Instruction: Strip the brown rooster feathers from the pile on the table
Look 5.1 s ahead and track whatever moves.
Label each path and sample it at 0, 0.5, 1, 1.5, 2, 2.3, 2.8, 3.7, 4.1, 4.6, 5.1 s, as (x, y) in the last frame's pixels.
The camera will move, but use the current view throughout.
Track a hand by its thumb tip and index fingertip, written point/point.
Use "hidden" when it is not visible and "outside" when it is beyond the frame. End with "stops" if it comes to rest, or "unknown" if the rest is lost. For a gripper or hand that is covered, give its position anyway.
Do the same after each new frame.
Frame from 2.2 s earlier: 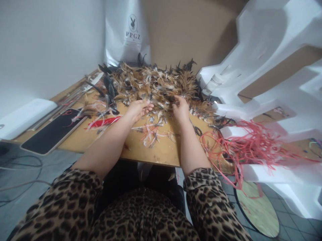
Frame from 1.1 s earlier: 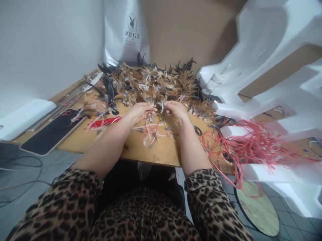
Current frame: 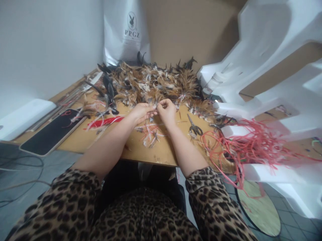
left hand: (157, 107)/(156, 109) (155, 105)/(155, 107) (158, 108)/(157, 110) (158, 109)/(159, 110) (156, 106)/(156, 108) (157, 105)/(155, 109) (159, 109)/(158, 112) (160, 112)/(159, 116) (158, 115)/(159, 119) (158, 114)/(159, 116) (157, 112)/(158, 115)
right hand: (159, 104)/(159, 105) (157, 104)/(158, 106) (157, 100)/(159, 103) (158, 101)/(160, 104) (163, 99)/(163, 101) (157, 102)/(158, 105) (158, 104)/(158, 106) (154, 105)/(161, 112) (154, 107)/(157, 112) (152, 106)/(155, 108) (154, 106)/(156, 109)

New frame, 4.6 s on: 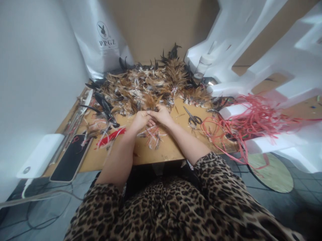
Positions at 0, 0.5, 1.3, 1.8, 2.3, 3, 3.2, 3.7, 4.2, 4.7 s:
short red tying string: hidden hidden (158, 127) (155, 115) (156, 113) (157, 109) (154, 110) (153, 115) (154, 115) (153, 110)
left hand: (155, 116)/(156, 118) (154, 116)/(155, 117) (147, 108)/(149, 110) (149, 112)/(151, 112) (154, 115)/(155, 117) (150, 113)/(151, 113) (147, 109)/(148, 109) (153, 111)/(155, 113) (152, 110)/(154, 111) (149, 109)/(151, 109)
right hand: (147, 112)/(151, 112) (149, 111)/(152, 112) (162, 129)/(161, 128) (161, 115)/(161, 113) (163, 103)/(165, 103) (159, 101)/(162, 102) (158, 103)/(160, 103) (155, 119)/(156, 118) (155, 118)/(157, 116) (154, 109)/(157, 109)

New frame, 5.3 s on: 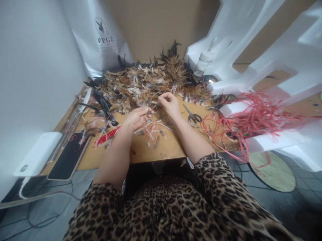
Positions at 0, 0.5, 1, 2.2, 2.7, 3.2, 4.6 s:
bunch of brown rooster feathers: (148, 101) (149, 102) (147, 101) (153, 111) (167, 121) (154, 100) (149, 108)
short red tying string: (156, 105) (158, 99) (158, 98) (152, 103) (155, 107) (155, 111) hidden
left hand: (149, 109)/(151, 110) (151, 110)/(153, 109) (147, 108)/(149, 108) (156, 118)/(152, 122) (164, 125)/(160, 130) (157, 111)/(156, 114) (151, 118)/(151, 122)
right hand: (159, 97)/(161, 99) (158, 96)/(161, 98) (157, 98)/(160, 99) (150, 108)/(153, 108) (153, 112)/(155, 111) (152, 113)/(155, 112) (151, 114)/(150, 115)

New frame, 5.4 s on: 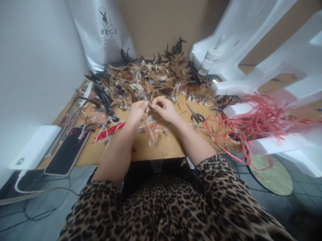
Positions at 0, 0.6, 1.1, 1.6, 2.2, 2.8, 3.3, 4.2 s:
bunch of brown rooster feathers: (149, 97) (163, 116) (153, 97) (153, 99) (153, 100) (149, 99) (151, 99) (152, 95)
left hand: (149, 101)/(150, 106) (162, 120)/(161, 125) (154, 104)/(153, 106) (155, 106)/(155, 108) (154, 106)/(155, 108) (151, 104)/(151, 107) stops
right hand: (151, 105)/(154, 107) (157, 110)/(159, 111) (155, 103)/(157, 104) (156, 100)/(159, 101) (154, 101)/(157, 104) (151, 107)/(152, 105) (152, 110)/(153, 111) (152, 110)/(151, 101)

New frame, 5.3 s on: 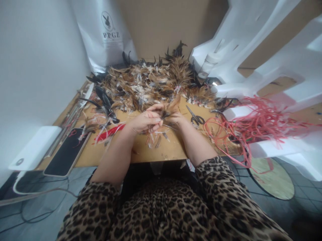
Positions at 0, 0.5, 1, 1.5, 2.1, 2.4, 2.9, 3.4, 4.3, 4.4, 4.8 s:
bunch of brown rooster feathers: (169, 110) (169, 110) (160, 99) (152, 91) (152, 91) (153, 97) (170, 110) (155, 98) (158, 100) stops
left hand: (161, 120)/(161, 126) (161, 121)/(161, 126) (157, 112)/(158, 116) (151, 107)/(150, 109) (152, 104)/(151, 108) (153, 109)/(152, 116) (163, 117)/(161, 122) (155, 107)/(153, 111) (155, 109)/(154, 105) (153, 108)/(153, 105) (153, 109)/(152, 107)
right hand: (155, 121)/(151, 112) (155, 113)/(155, 113) (158, 104)/(164, 107) (161, 100)/(162, 99) (156, 103)/(158, 103) (152, 107)/(154, 108) (158, 111)/(160, 107) (157, 105)/(160, 105) (157, 102)/(163, 108) stops

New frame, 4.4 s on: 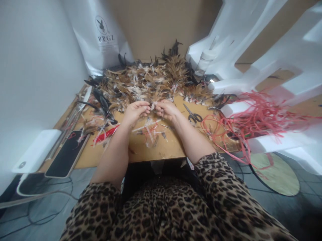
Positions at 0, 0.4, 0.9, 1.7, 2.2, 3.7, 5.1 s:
bunch of brown rooster feathers: (153, 100) (153, 101) (151, 103) (153, 107) stops
left hand: (149, 108)/(149, 104) (149, 109)/(148, 107) (148, 104)/(147, 110) (154, 114)/(153, 116) (154, 116)/(153, 116) (149, 114)/(147, 112) (149, 113)/(151, 111)
right hand: (152, 102)/(159, 107) (152, 104)/(159, 108) (150, 106)/(157, 110) (153, 109)/(154, 108) (151, 107)/(151, 103) (151, 112)/(152, 115) (153, 113)/(151, 114)

